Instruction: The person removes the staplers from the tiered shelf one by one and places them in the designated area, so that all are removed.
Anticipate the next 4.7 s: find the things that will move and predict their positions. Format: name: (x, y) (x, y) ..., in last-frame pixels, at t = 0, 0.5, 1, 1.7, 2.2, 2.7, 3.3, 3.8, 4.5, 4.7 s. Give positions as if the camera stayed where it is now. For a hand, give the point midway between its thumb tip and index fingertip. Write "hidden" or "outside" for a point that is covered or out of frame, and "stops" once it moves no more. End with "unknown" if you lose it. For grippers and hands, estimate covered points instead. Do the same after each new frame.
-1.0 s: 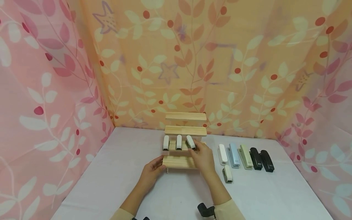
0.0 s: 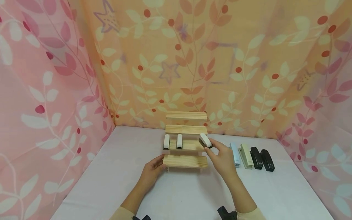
small white stapler: (205, 141) (217, 145) (237, 154) (243, 166) (242, 170) (241, 172) stops
right hand: (206, 144) (220, 149) (240, 159) (245, 170) (244, 173) (242, 177) (241, 182) (240, 180) (245, 171) (244, 169)

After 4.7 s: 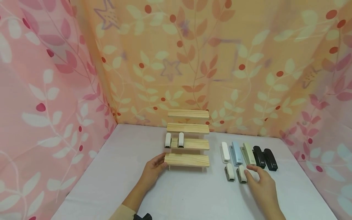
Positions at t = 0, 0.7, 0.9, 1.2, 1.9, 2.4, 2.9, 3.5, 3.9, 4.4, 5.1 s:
small white stapler: (181, 140) (181, 140) (181, 140) (181, 140) (181, 140) (181, 140) (182, 140) (185, 140) (193, 139) (207, 141) (237, 150)
right hand: (246, 169) (215, 156) (209, 151) (198, 143) (182, 140) (180, 142) (179, 142) (184, 142) (193, 141) (208, 144) (239, 155)

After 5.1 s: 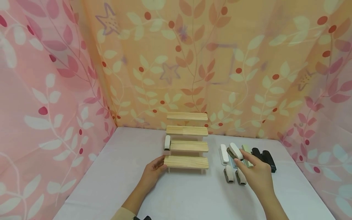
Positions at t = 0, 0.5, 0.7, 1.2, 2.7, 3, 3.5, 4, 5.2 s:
small white stapler: (235, 152) (250, 162) (254, 165) (257, 171) (256, 176) stops
right hand: (238, 156) (252, 165) (257, 168) (261, 174) (256, 181) (256, 181) (258, 173) (241, 152) (192, 139)

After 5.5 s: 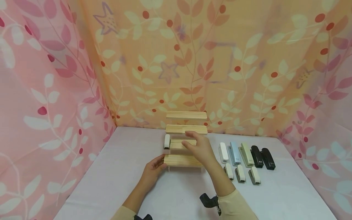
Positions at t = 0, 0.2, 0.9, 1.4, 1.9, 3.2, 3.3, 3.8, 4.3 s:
small white stapler: (167, 141) (167, 141) (167, 141) (167, 141) (168, 141) (183, 139) (188, 139) (208, 142) (233, 148)
right hand: (183, 138) (178, 139) (168, 144) (164, 145) (166, 144) (183, 142) (188, 142) (209, 145) (237, 153)

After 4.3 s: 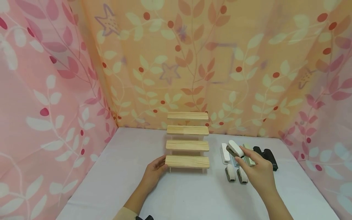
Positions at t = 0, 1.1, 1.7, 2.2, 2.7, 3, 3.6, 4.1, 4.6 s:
small white stapler: (235, 149) (273, 169) (274, 171) (273, 174) (272, 174) (271, 175) (269, 177) stops
right hand: (238, 154) (277, 171) (279, 174) (277, 176) (277, 177) (275, 178) (271, 181) (270, 181) (275, 176)

